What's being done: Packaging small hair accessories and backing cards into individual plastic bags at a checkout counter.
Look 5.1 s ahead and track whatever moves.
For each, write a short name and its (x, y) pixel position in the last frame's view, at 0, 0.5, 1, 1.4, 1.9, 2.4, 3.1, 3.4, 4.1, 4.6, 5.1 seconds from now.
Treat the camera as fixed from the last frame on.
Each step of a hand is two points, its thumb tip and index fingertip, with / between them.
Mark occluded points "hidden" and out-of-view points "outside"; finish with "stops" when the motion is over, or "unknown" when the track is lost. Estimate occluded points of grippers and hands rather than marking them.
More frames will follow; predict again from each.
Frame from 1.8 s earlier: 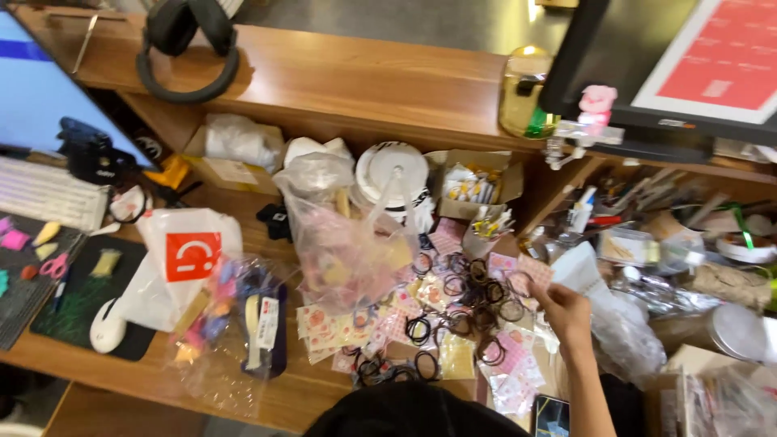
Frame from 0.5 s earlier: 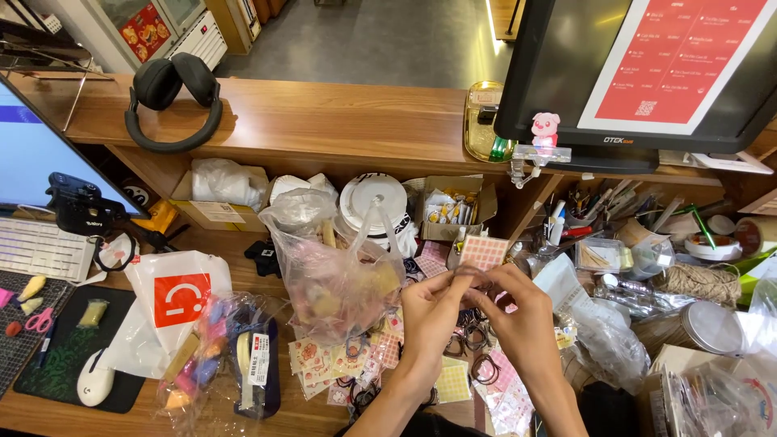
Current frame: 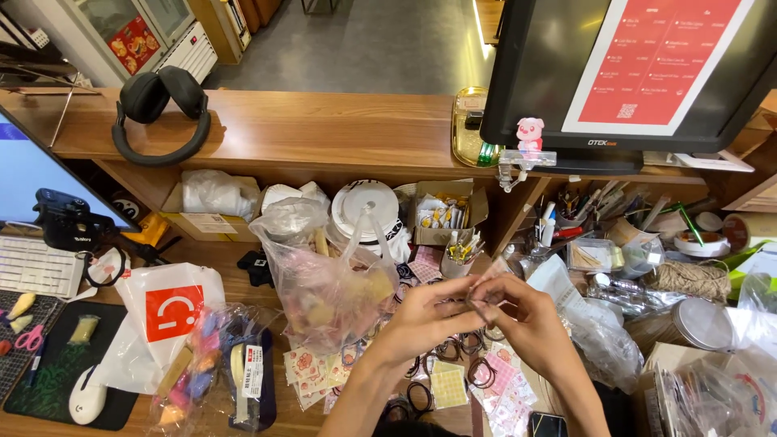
pink gingham pouch: (492, 274) (479, 269) (463, 281) (461, 275) (470, 281) (476, 279) (446, 288) (449, 290) (441, 288) (446, 290) (457, 296)
brown hair ties: (487, 301) (503, 289) (498, 281) (495, 291) (500, 294) (539, 286) (526, 289) (487, 320) (496, 319) (492, 293) (498, 279)
left hand: (491, 321)/(493, 278) (479, 295)/(477, 277) (472, 287)/(469, 269) (472, 286)/(474, 271) (474, 298)/(480, 283) (474, 298)/(471, 269) (469, 289)/(474, 276) (473, 295)/(471, 278) (467, 291)/(461, 274) (468, 298)/(463, 271) (485, 303)/(473, 272)
right hand: (476, 306)/(470, 299) (488, 291)/(484, 286) (483, 281)/(482, 273) (476, 289)/(476, 275) (479, 289)/(482, 278) (517, 281)/(517, 276) (505, 288)/(496, 277) (467, 333)/(454, 320) (478, 319)/(464, 311) (474, 296)/(477, 284) (485, 286)/(487, 280)

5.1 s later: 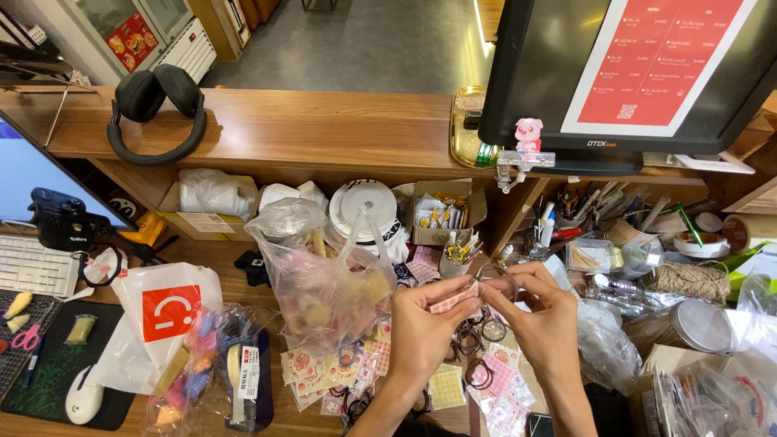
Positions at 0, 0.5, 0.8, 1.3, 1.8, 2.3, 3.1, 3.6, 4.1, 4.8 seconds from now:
pink gingham pouch: (454, 299) (456, 298) (463, 292) (474, 282) (470, 281) (475, 292) (470, 279) (473, 278) (469, 278) (423, 282)
left hand: (483, 306)/(471, 274) (485, 308)/(487, 285) (481, 311)/(475, 272) (473, 293)/(471, 270) (465, 290)/(461, 262) (476, 302)/(479, 279) (470, 286)/(474, 267) (477, 289)/(478, 269) (463, 272)/(475, 273) (398, 278)/(409, 267)
right hand: (482, 289)/(485, 283) (473, 310)/(466, 297) (483, 293)/(472, 290) (481, 299)/(469, 289) (476, 306)/(468, 287) (496, 285)/(501, 248) (505, 272)/(499, 266) (508, 272)/(504, 265) (502, 272)/(501, 259) (444, 271)/(441, 268)

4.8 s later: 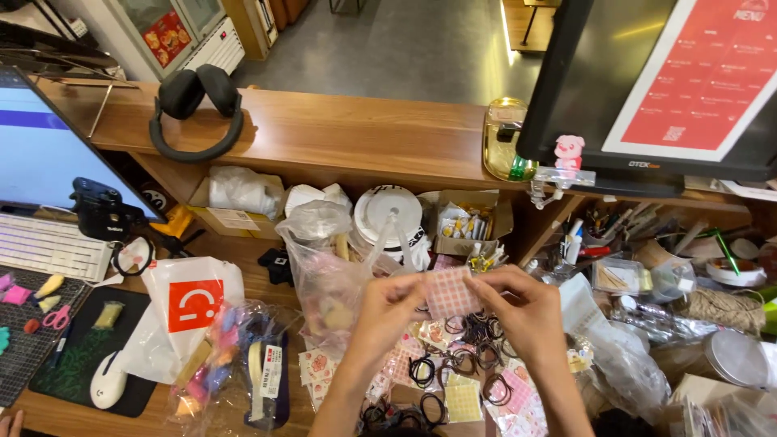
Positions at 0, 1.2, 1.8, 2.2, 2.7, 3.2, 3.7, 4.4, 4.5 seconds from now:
translucent plastic carrier bag of packets: (334, 277) (342, 278) (344, 282) (344, 282) (344, 282) (350, 279) (342, 274) (349, 284) (348, 288)
yellow gingham pouch: hidden hidden hidden hidden (464, 342) (476, 321) (497, 272) (502, 290) (502, 291)
left hand: (426, 287)/(437, 277) (356, 278)/(347, 263) (336, 381)/(315, 353) (316, 376)/(320, 376) (323, 241)/(324, 231) (311, 263)/(329, 251) (436, 286)/(430, 281) (336, 287)/(338, 287) (339, 286)/(342, 287)
right hand: (473, 284)/(469, 280) (430, 256)/(428, 245) (453, 332)/(463, 324) (440, 339)/(439, 329) (477, 329)/(474, 332) (492, 313)/(489, 317) (520, 266)/(506, 269) (529, 291)/(518, 286) (529, 291)/(518, 287)

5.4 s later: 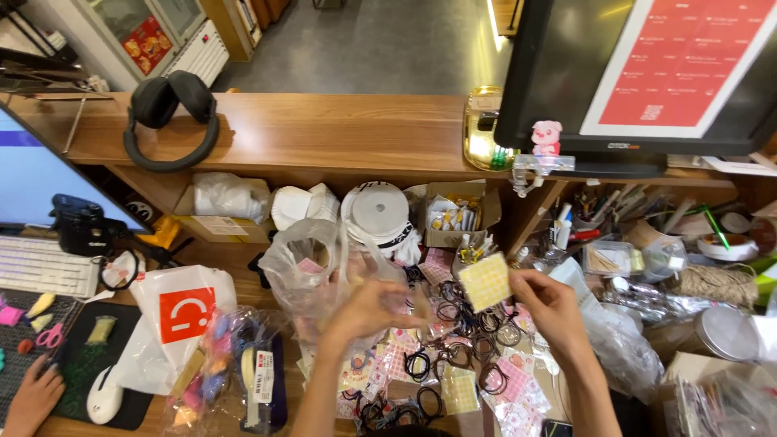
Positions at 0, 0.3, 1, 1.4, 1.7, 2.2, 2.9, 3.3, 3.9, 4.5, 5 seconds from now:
yellow gingham pouch: (486, 282) (462, 283) (438, 268) (424, 261) (421, 268) (429, 265) (468, 261) (471, 265) (466, 268) (442, 274) (458, 287)
dark hair ties: hidden hidden (501, 279) (516, 310) (510, 287) (507, 291) (503, 296) (499, 301) (533, 302) (486, 306) (511, 295)
left hand: (425, 327)/(412, 291) (463, 290)/(455, 280) (447, 284)/(427, 251) (438, 276)/(420, 251) (448, 281)/(427, 261) (450, 270)/(440, 262) (473, 270)/(483, 264) (479, 275)/(484, 264) (472, 280)/(465, 247) (467, 278)/(460, 256) (483, 288)/(477, 262)
right hand: (512, 284)/(502, 278) (485, 288)/(482, 278) (515, 267)/(506, 259) (507, 321)/(510, 291) (520, 305)/(506, 273) (510, 282)/(491, 254) (475, 268)/(484, 260) (478, 269)/(483, 262) (506, 269)/(510, 260) (473, 301)/(475, 271) (488, 283)/(503, 269)

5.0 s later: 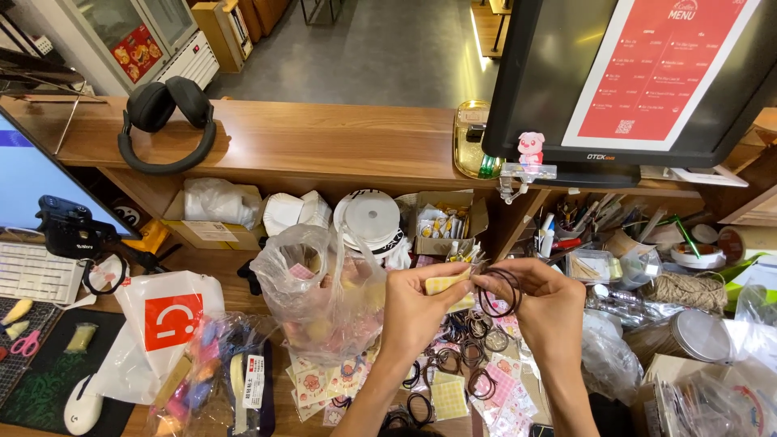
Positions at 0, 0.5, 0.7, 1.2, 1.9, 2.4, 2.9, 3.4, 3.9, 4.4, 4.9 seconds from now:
yellow gingham pouch: (448, 285) (448, 284) (444, 277) (454, 286) (481, 276) (465, 267) (471, 276) (475, 276) (478, 274) (476, 274) (461, 283)
dark hair ties: (498, 293) (484, 281) (482, 280) hidden hidden hidden hidden hidden hidden hidden hidden
left hand: (472, 286)/(466, 262) (478, 285)/(466, 257) (476, 288)/(466, 257) (487, 297)/(489, 258) (479, 287)/(475, 260) (471, 288)/(458, 250) (469, 274)/(471, 258) (479, 283)/(477, 261) (482, 287)/(478, 260) (473, 272)/(475, 258) (475, 277)/(472, 260)
right hand: (477, 282)/(490, 268) (477, 276)/(476, 270) (485, 279)/(473, 272) (475, 286)/(458, 279) (482, 281)/(463, 284) (496, 272)/(513, 235) (518, 258)/(505, 262) (507, 265)/(500, 261) (506, 263)/(503, 258) (505, 264)/(504, 257) (487, 275)/(482, 270)

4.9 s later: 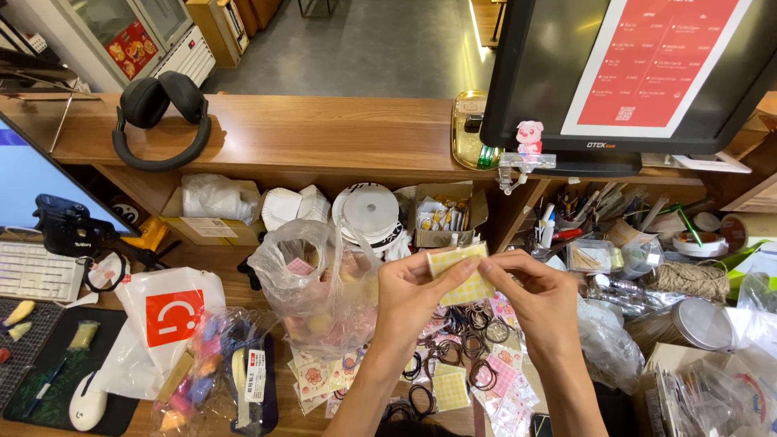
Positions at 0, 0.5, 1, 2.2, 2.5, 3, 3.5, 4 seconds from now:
yellow gingham pouch: (459, 274) (456, 282) (311, 300) (310, 273) stops
yellow gingham pouch: (450, 388) (450, 388) (450, 388) (450, 388) (449, 386) (458, 339) (469, 275) (473, 258)
dark and pink hair ties: (482, 375) (482, 375) (482, 375) (480, 374) (481, 369) (512, 336) (492, 296) (513, 289)
left hand: (473, 268)/(469, 252) (454, 270)/(457, 262) (311, 281)/(305, 299) (429, 296)/(433, 294) (449, 398)/(445, 367) (449, 346)/(446, 343) (470, 282)/(464, 276) (474, 273)/(464, 253)
right hand: (485, 266)/(479, 261) (480, 272)/(474, 265) (495, 291)/(489, 293) (474, 374)/(486, 357) (480, 361)/(484, 361) (504, 328)/(506, 325) (474, 282)/(482, 266) (494, 274)/(498, 256)

